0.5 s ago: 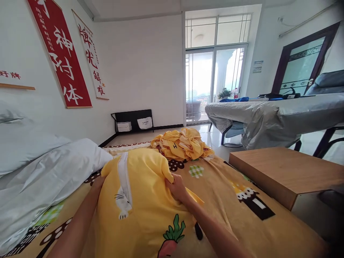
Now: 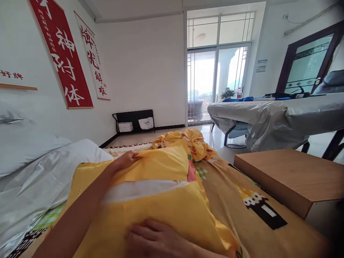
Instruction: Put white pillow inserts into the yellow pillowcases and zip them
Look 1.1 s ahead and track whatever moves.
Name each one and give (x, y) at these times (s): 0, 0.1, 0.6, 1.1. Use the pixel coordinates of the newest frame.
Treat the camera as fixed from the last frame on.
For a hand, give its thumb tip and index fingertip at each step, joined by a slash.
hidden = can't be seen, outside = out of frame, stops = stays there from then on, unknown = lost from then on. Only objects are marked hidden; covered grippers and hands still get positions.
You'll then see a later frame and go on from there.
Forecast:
yellow pillowcase: (148, 208) (149, 217) (156, 218) (157, 224)
white pillow insert: (145, 190) (152, 188) (151, 177) (151, 186)
left hand: (144, 158)/(144, 161) (148, 170)/(149, 169) (132, 177)/(132, 174) (120, 186)/(124, 179)
right hand: outside/(127, 255) (149, 228)/(142, 209) (197, 197)/(194, 199) (205, 217)/(213, 231)

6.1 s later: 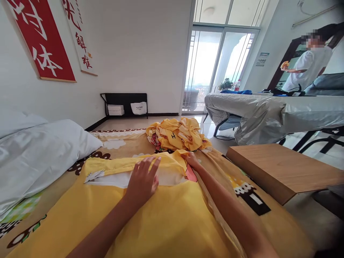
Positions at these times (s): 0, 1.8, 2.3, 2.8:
yellow pillowcase: (156, 211) (167, 202) (142, 205) (127, 207)
white pillow insert: (161, 178) (155, 189) (127, 173) (145, 196)
left hand: (155, 174)/(160, 159) (122, 181)/(118, 192) unknown
right hand: (178, 154)/(181, 156) (187, 172)/(185, 165) (169, 188)/(174, 190) (187, 234)/(187, 221)

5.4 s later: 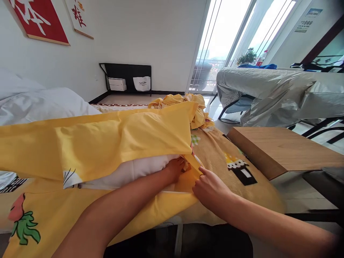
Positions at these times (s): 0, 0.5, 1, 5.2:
white pillow insert: (129, 173) (130, 170) (130, 172) (140, 175)
left hand: (179, 178)/(185, 166) (176, 181)/(184, 171) (182, 174)/(185, 166) (193, 179)/(195, 180)

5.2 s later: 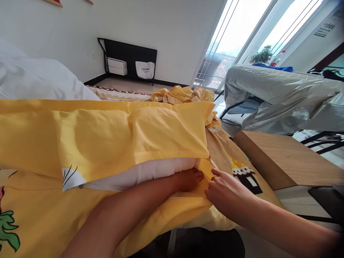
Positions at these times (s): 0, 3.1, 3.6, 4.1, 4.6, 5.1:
yellow pillowcase: (107, 158) (137, 171) (151, 176) (155, 163) (161, 163) (157, 169)
white pillow insert: (140, 173) (135, 123) (151, 139) (155, 138) (156, 136) (160, 141)
left hand: (198, 183)/(199, 184) (31, 126)/(38, 140) (85, 133)/(88, 149) (73, 125)/(72, 135) (110, 124)/(113, 122) (134, 142)/(131, 147)
right hand: (210, 193)/(215, 204) (228, 163)/(219, 168) unknown

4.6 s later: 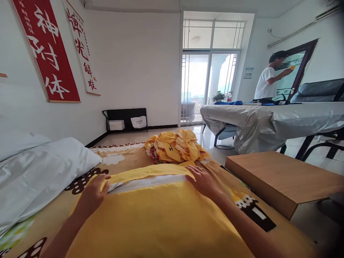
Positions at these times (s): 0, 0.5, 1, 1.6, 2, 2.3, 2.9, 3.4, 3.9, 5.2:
yellow pillowcase: (156, 211) (155, 221) (156, 219) (152, 214) (156, 228) (155, 226) (155, 222) (152, 220) (148, 231) (153, 227)
white pillow insert: (148, 183) (153, 187) (153, 182) (149, 176) (151, 198) (151, 196) (151, 186) (152, 202) (143, 191) (161, 187)
left hand: (109, 182)/(111, 178) (129, 194)/(128, 201) (123, 184)/(119, 177) (111, 169)/(110, 174) (115, 201)/(106, 214) (113, 201)/(107, 213) (136, 168)/(138, 169) (144, 181)/(143, 178) (99, 195)/(102, 189) (85, 208)/(85, 209)
right hand: (187, 175)/(185, 168) (178, 188)/(176, 190) (185, 177)/(186, 173) (184, 158)/(188, 162) (190, 190)/(197, 192) (185, 190)/(194, 197) (159, 164)/(163, 165) (157, 179)/(158, 173) (156, 176)/(153, 171) (105, 208)/(104, 210)

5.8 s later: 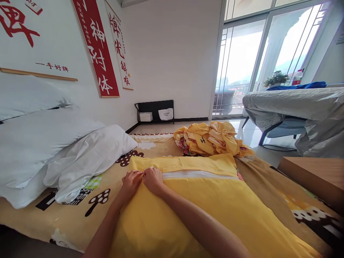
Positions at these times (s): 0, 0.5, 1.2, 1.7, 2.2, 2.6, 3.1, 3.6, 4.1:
white pillow insert: (193, 174) (193, 173) (204, 175) (223, 176) hidden hidden hidden hidden hidden
left hand: (142, 177)/(143, 173) (143, 177)/(142, 178) (139, 174)/(138, 176) (139, 173)/(138, 175) (138, 173)/(137, 175) (137, 173)/(135, 175) (194, 175)/(197, 169) (213, 174)/(212, 179) (213, 175)/(211, 179)
right hand: (146, 175)/(146, 176) (145, 178)/(145, 176) (164, 172)/(161, 172) (188, 170)/(185, 171) (205, 171)/(201, 171) (227, 173)/(226, 175) (228, 175)/(227, 180) (226, 184)/(222, 186) (223, 178)/(222, 182)

